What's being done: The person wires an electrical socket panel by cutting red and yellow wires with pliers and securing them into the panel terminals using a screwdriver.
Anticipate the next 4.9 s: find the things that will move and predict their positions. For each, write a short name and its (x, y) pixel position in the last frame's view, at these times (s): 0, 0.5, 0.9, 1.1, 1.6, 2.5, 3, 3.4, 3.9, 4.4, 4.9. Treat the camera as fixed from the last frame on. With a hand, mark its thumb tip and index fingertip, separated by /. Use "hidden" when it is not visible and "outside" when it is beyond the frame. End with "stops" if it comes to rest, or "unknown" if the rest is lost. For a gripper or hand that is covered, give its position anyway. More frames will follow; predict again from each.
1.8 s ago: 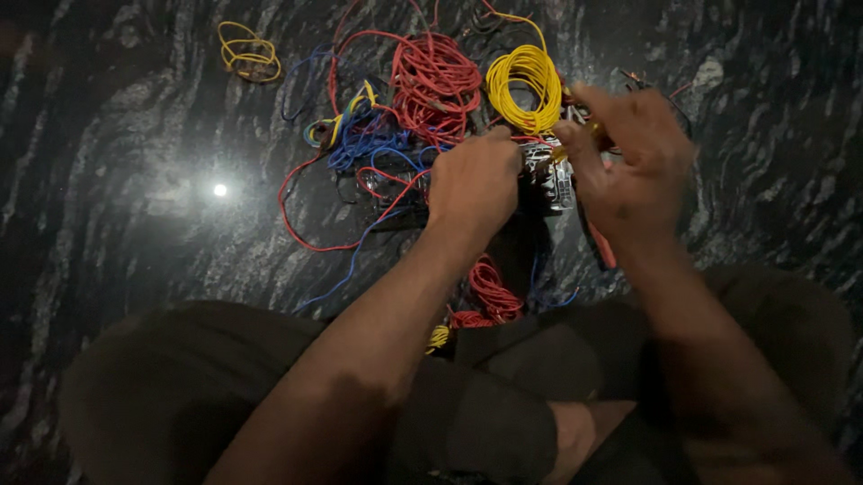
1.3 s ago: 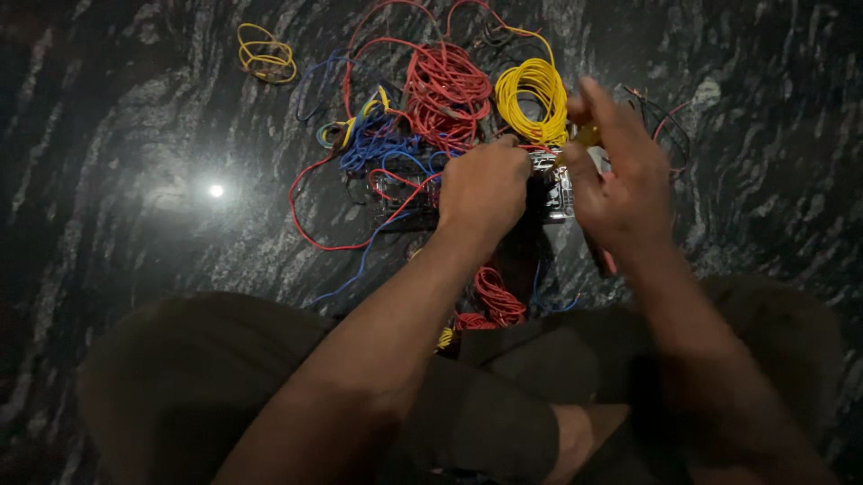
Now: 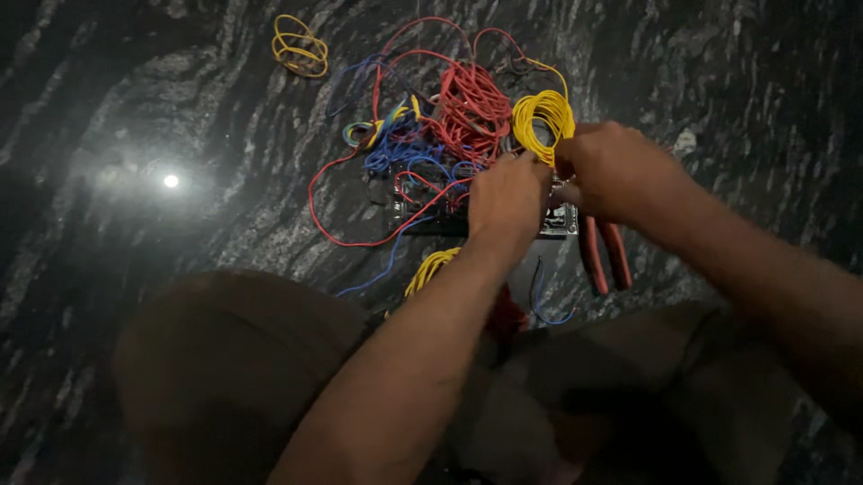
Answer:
left hand: (532, 179)/(534, 178) (525, 175)/(531, 179) (519, 177)/(525, 180) (523, 183)/(528, 181) (520, 186)/(527, 185) (520, 176)/(528, 178) (523, 184)/(528, 182) (525, 177)/(528, 182) (516, 181)/(518, 178) (509, 165)/(503, 163) (549, 151)/(529, 135)
right hand: (563, 197)/(567, 172) (574, 197)/(573, 183) (573, 202)/(581, 183) (587, 198)/(591, 193) (586, 201)/(588, 198) (587, 198)/(593, 193) (587, 196)/(595, 194) (594, 202)/(598, 198) (535, 276)/(544, 258) (553, 231)/(571, 185) (554, 229)/(569, 183)

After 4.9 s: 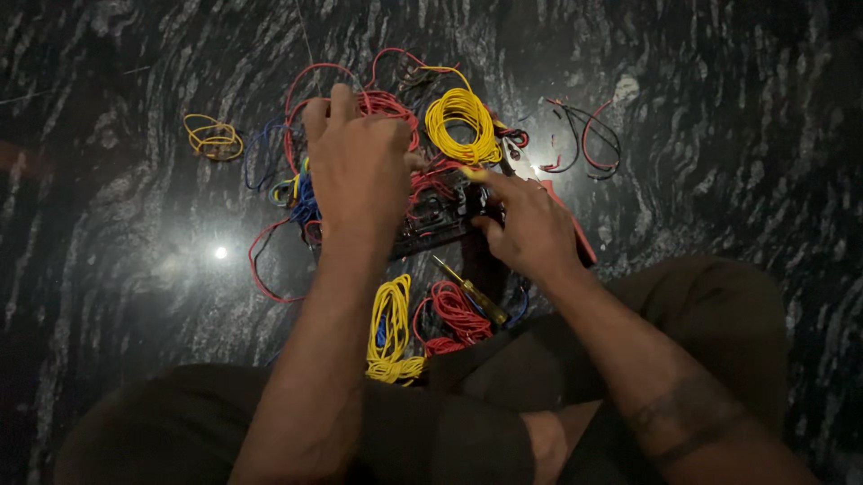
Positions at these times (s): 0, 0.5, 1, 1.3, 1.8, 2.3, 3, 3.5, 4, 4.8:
red-handled pliers: (542, 191) (542, 191) (542, 191) (532, 198) (540, 189) (524, 213) (510, 210) (504, 203) (513, 185) (504, 177)
red wire with yellow tip: (438, 167) (484, 240) (490, 200) (484, 204) (481, 203) (453, 186) (460, 182) (456, 172) (439, 166) (458, 172)
left hand: (424, 157)/(393, 150) (484, 170)/(500, 178) (496, 209)/(486, 213) (483, 206)/(474, 216) (482, 206)/(472, 212) (448, 172)/(453, 179) (458, 176)/(460, 185) (454, 165)/(459, 170) (415, 134)/(427, 133) (459, 148)/(463, 161)
right hand: (481, 224)/(483, 173) (482, 224)/(494, 186) (508, 199)/(511, 199) (521, 211)/(533, 190) (532, 198)/(562, 218) (537, 243)/(519, 237) (523, 242)/(521, 254) (489, 241)/(499, 241) (514, 215)/(505, 229) (502, 207)/(495, 177)

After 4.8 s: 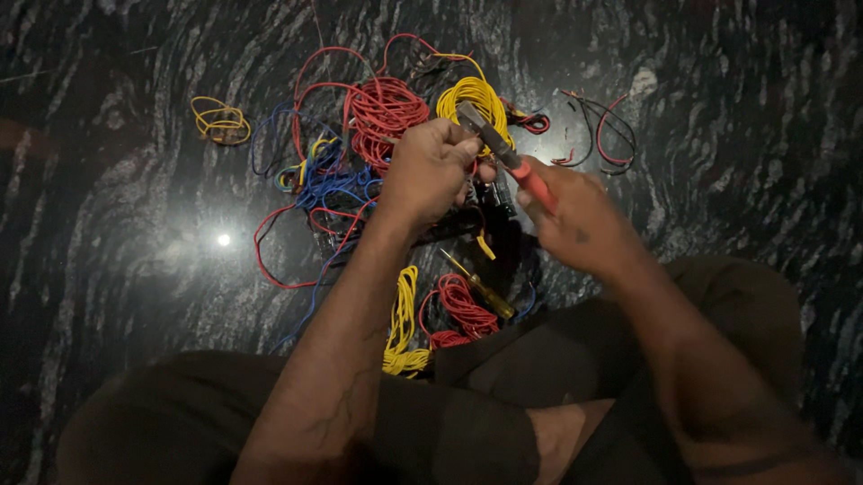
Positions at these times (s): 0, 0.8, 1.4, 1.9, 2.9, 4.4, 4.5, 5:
red-handled pliers: (520, 168) (524, 175) (516, 187) (517, 183) (533, 164) (532, 167) (531, 171) (524, 174)
red wire with yellow tip: (473, 164) (471, 155) (470, 156) (471, 151) (464, 146) (470, 161) stops
left hand: (475, 139)/(479, 153) (497, 163)/(467, 163) (476, 161)/(466, 175) (490, 158)/(471, 175) (493, 140)/(458, 160) (478, 138)/(484, 141) (477, 137)/(482, 135) (475, 143)/(468, 150)
right hand: (518, 198)/(510, 169) (519, 210)/(535, 208) (510, 209)/(512, 226) (512, 208)/(514, 234) (527, 178)/(516, 196) (527, 196)/(527, 216) (530, 202)/(525, 208) (531, 199)/(527, 180)

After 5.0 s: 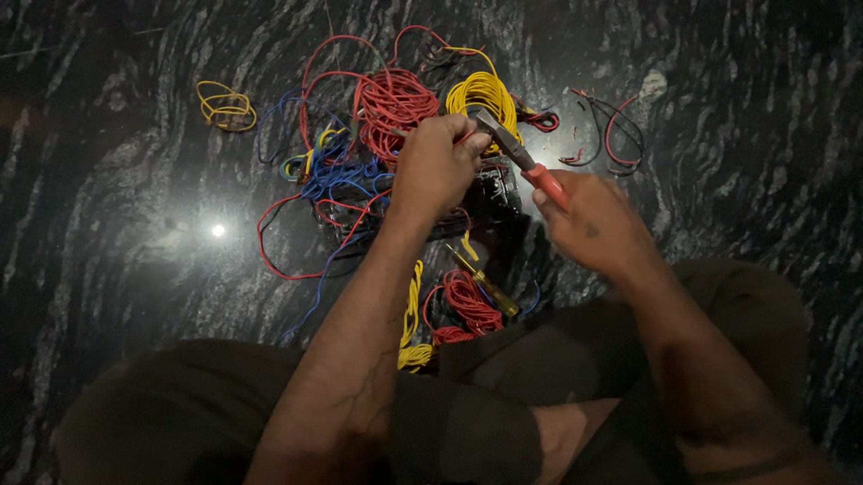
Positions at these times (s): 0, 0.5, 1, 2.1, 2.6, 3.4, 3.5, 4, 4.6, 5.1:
red-handled pliers: (531, 171) (532, 169) (522, 178) (523, 177) (529, 176) (525, 191) (524, 190) (564, 145) (547, 168) (533, 185)
red wire with yellow tip: (472, 151) (476, 154) (474, 153) (476, 153) (480, 149) (480, 158) (477, 160) (486, 162) (460, 144) (441, 166)
left hand: (484, 138)/(476, 145) (477, 138)/(476, 144) (478, 137)/(472, 145) (483, 142)/(475, 151) (520, 179)/(481, 171) (493, 161)/(471, 174) (480, 160)/(471, 174) (503, 166)/(479, 175) (458, 144)/(449, 103) (432, 146)/(436, 143)
right hand: (537, 196)/(532, 177) (529, 193)/(516, 200) (521, 201)/(519, 207) (521, 203)/(521, 194) (528, 208)/(535, 206) (524, 223)/(530, 238) (522, 224)/(527, 243) (548, 162)/(528, 183) (547, 200)/(556, 196) (530, 218)/(552, 199)

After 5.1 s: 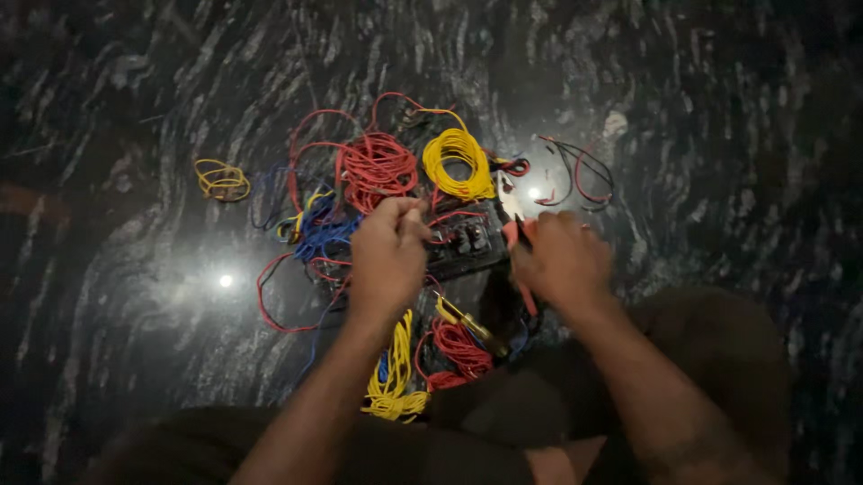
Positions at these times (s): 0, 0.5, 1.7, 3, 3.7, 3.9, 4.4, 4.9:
red-handled pliers: (519, 236) (514, 255) stops
red wire with yellow tip: (425, 229) (418, 221) (463, 229) (462, 243) stops
left hand: (415, 212)/(420, 207) (408, 215)/(417, 210) (454, 234)/(464, 224) stops
right hand: (520, 266)/(542, 245) (463, 197)/(453, 177) (481, 224)/(475, 211) (482, 246)/(469, 253) (473, 244)/(473, 230) (475, 246)/(474, 235) (512, 240)/(486, 215) (474, 243)/(478, 237)

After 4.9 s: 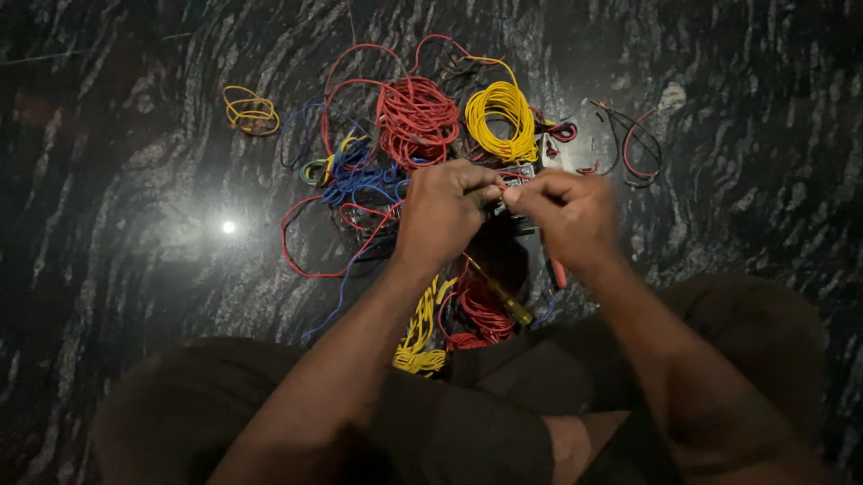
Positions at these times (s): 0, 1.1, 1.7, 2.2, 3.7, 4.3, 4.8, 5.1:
right hand: (510, 201)/(515, 196) (523, 191)/(517, 200) (507, 205)/(513, 186) (529, 185)/(521, 177) (507, 198)/(516, 189) (521, 215)/(524, 183) (512, 200)/(518, 188) (516, 200)/(523, 195)

